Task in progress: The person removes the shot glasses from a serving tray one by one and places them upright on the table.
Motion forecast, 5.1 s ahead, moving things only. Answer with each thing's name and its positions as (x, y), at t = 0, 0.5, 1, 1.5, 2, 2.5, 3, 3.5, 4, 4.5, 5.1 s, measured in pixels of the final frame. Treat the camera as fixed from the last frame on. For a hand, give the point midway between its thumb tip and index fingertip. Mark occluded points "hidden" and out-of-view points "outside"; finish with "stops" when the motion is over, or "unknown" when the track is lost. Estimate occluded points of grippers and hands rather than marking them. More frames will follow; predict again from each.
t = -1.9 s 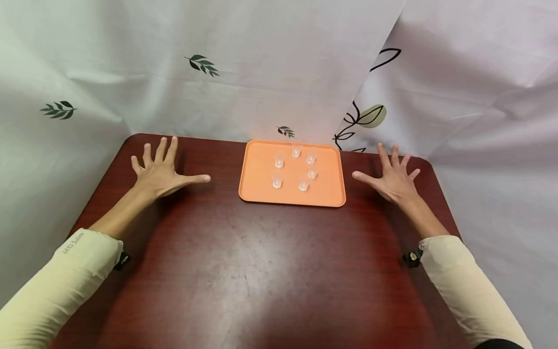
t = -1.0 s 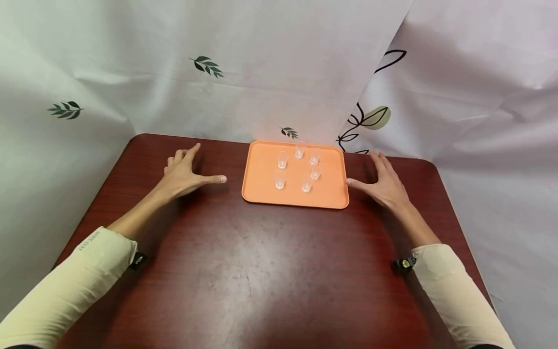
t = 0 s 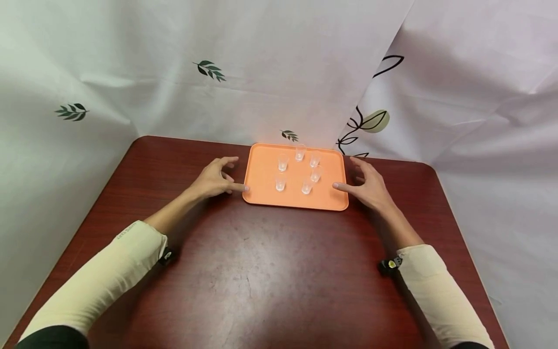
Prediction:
clear shot glass: (316, 175) (316, 175) (316, 175) (316, 175) (318, 174) (320, 174) (332, 174) (347, 165) (357, 158) stops
left hand: (238, 172) (248, 178) stops
right hand: (341, 170) (332, 172) (324, 174) (316, 175) (313, 172) (315, 173) (331, 168) (347, 161) (357, 153) stops

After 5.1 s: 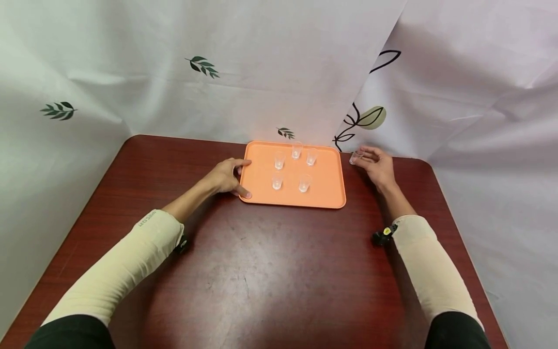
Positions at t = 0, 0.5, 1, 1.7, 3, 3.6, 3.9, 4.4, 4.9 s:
clear shot glass: (303, 185) (303, 185) (303, 185) (303, 185) (303, 185) (306, 183) (305, 184) (310, 183) (322, 181)
right hand: (356, 152) (361, 156) (364, 163) (349, 171) (306, 183) (300, 182) (299, 182) (304, 182) (316, 179)

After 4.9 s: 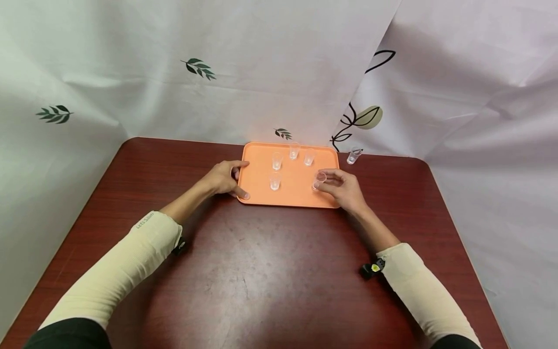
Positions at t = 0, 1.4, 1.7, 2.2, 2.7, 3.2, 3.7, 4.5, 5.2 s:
clear shot glass: (319, 181) (352, 169) (357, 168) (364, 163) (367, 160) stops
right hand: (314, 179) (352, 164) (358, 163) (364, 158) (368, 155) (370, 154) (372, 157) (370, 165) (350, 164)

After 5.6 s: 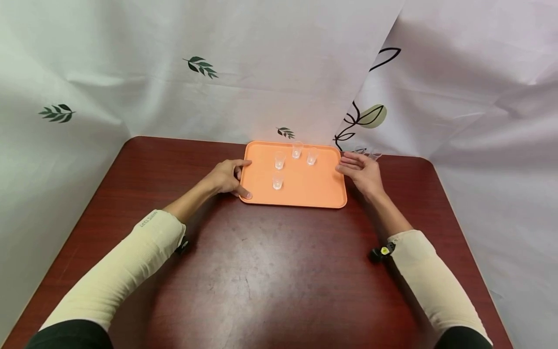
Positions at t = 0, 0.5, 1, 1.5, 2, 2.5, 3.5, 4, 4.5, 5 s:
clear shot glass: (311, 158) (311, 158) (313, 156) (313, 158) (315, 162) (322, 165) (342, 168) (355, 169) (372, 171) (386, 167)
right hand: (338, 160) (319, 155) (310, 154) (309, 155) (312, 157) (319, 161) (343, 163) (357, 164) (375, 166) (388, 164)

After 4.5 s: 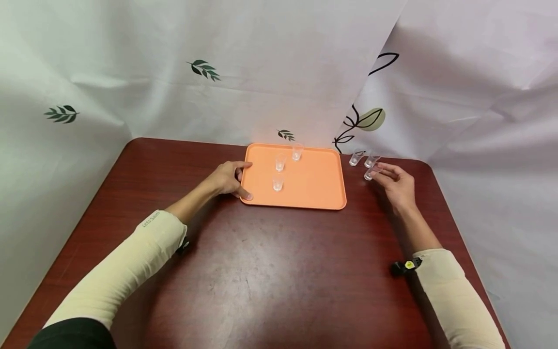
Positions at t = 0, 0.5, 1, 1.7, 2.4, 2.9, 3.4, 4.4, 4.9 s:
clear shot glass: (371, 173) (385, 169) (386, 165) stops
right hand: (374, 168) (387, 166) (387, 161) (388, 161) (390, 169) (376, 168) (353, 163) (320, 159) (305, 154)

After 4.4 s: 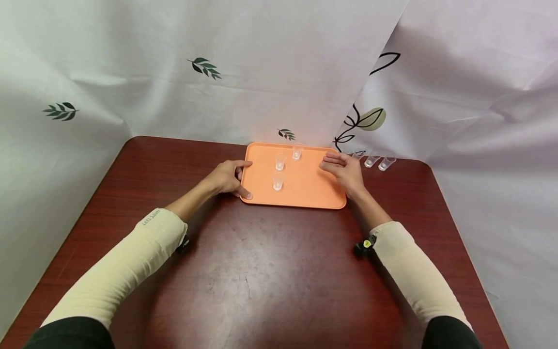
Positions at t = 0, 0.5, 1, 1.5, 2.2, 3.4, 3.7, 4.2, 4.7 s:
clear shot glass: (296, 153) (296, 153) (296, 153) (297, 153) (298, 159) (315, 169) (320, 169) (329, 170) (341, 169)
right hand: (321, 158) (306, 154) (296, 149) (291, 147) (293, 153) (311, 163) (317, 164) (327, 163) (339, 163)

